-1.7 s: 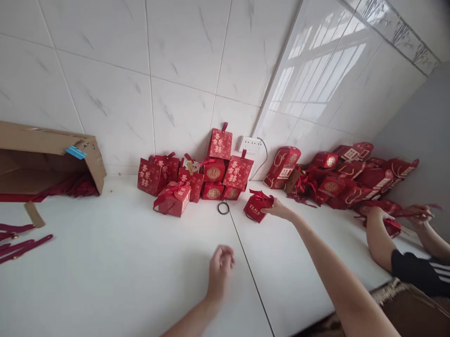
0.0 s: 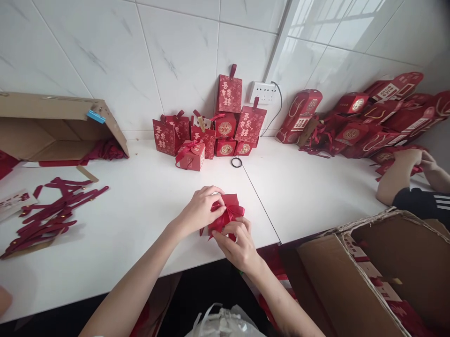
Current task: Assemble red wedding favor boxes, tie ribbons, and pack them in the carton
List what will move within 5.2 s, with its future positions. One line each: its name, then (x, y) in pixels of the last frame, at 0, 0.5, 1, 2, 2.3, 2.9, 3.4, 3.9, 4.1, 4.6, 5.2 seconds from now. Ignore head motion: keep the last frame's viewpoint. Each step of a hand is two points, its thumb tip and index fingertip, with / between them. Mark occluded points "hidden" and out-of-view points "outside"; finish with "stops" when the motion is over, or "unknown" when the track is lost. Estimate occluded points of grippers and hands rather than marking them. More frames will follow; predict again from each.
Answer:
left hand: (223, 207)/(224, 211) (223, 207)/(222, 213) (223, 207)/(222, 212) (216, 203)/(215, 202) (214, 204)/(209, 210) (215, 203)/(204, 216) (216, 204)/(214, 204) (225, 209)/(226, 210) stops
right hand: (220, 233)/(214, 235) (216, 234)/(212, 237) (235, 247)/(230, 241) (249, 198)/(254, 213) (231, 199)/(239, 212) (236, 202)/(241, 212) (251, 212)/(256, 215) (217, 232)/(210, 234) (216, 234)/(210, 238) (228, 246)/(229, 238) (246, 226)/(256, 237)

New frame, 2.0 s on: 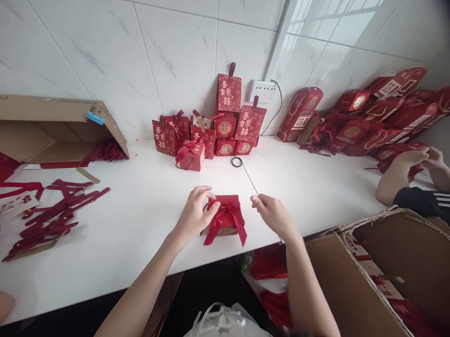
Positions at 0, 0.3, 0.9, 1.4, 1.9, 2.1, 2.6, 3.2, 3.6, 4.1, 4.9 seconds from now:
left hand: (217, 203)/(215, 202) (214, 204)/(209, 210) (215, 204)/(204, 216) (216, 205)/(214, 204) (225, 209)/(226, 210) (225, 209)/(226, 210) (225, 209)/(226, 211) (226, 209)/(226, 211) (227, 209)/(226, 211) (217, 214)/(222, 205) (219, 208)/(217, 212)
right hand: (249, 198)/(255, 213) (232, 200)/(240, 212) (236, 202)/(242, 212) (251, 212)/(257, 215) (218, 233)/(211, 235) (217, 235)/(211, 239) (228, 247)/(230, 239) (246, 226)/(257, 237) (251, 235)/(264, 243) (234, 195)/(243, 210) (240, 221)/(238, 225)

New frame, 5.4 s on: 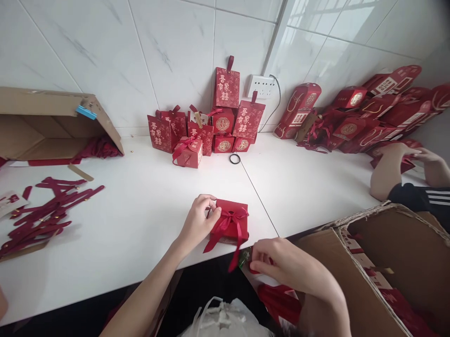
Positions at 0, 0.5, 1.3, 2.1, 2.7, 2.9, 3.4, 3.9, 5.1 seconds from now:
plain red favor box with gold emblem and ribbon bow: (230, 221) (228, 221) (231, 220) (234, 220) (234, 220) (234, 220) (234, 220) (231, 221) (261, 218)
left hand: (218, 207)/(214, 215) (221, 208)/(213, 218) (222, 209)/(211, 220) (229, 214)/(232, 217) (234, 213)/(232, 216) (234, 213)/(232, 215) (234, 212)/(232, 215) (220, 207)/(213, 218) (264, 246)/(269, 252)
right hand: (253, 255)/(258, 264) (237, 211)/(249, 223) (249, 211)/(252, 220) (245, 242)/(253, 250) (229, 266)/(239, 276) (214, 262)/(210, 271) (206, 248)/(198, 270) (249, 208)/(260, 225) (261, 232)/(289, 207)

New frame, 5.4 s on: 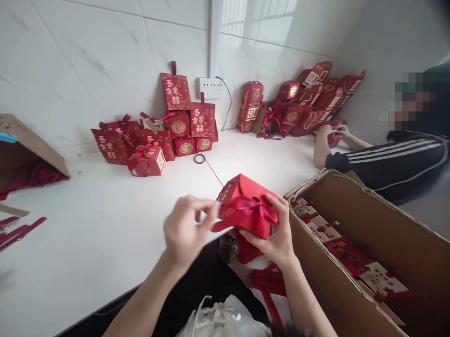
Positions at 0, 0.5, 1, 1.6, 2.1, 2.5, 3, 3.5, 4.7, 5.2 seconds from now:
plain red favor box with gold emblem and ribbon bow: (246, 206) (331, 226) (381, 242) (395, 245) (385, 251) outside outside outside hidden hidden
left hand: (213, 206)/(212, 208) (271, 206)/(267, 211) (315, 201)/(311, 205) (385, 255)/(395, 258) (344, 206)/(336, 211) (325, 234)/(311, 235) (321, 230)/(312, 235) (321, 230)/(311, 234) (317, 241)/(305, 240) (210, 177)/(203, 165)
right hand: (250, 225)/(267, 195) (352, 229)/(324, 223) (360, 254)/(421, 247) (379, 265)/(429, 251) (371, 267)/(428, 254) outside outside outside unknown

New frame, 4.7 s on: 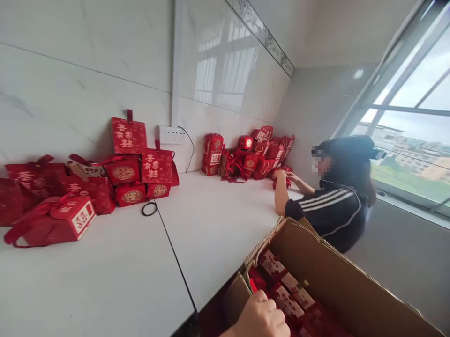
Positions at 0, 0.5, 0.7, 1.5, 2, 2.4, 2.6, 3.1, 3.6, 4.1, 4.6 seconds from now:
red favor box with gold characters and ribbon bow: (60, 221) (60, 221) (55, 232) outside outside outside outside (50, 335) (53, 333) outside outside
left hand: (290, 334)/(276, 335) (150, 245)/(142, 228) unknown

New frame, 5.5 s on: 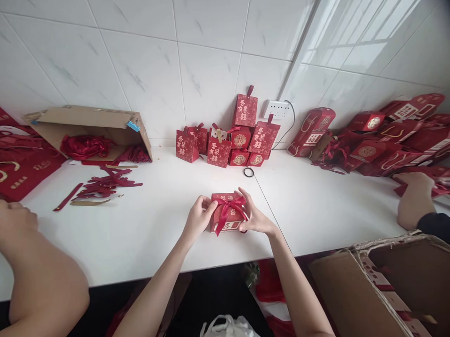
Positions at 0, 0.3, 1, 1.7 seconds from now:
red favor box with gold characters and ribbon bow: (228, 212) (237, 205) (384, 273) outside
left hand: (215, 199)/(211, 206) (236, 218)/(233, 222) (311, 221)/(304, 229) (365, 291)/(364, 279)
right hand: (238, 227)/(236, 188) (237, 221)/(254, 187) (445, 285)/(386, 274) outside

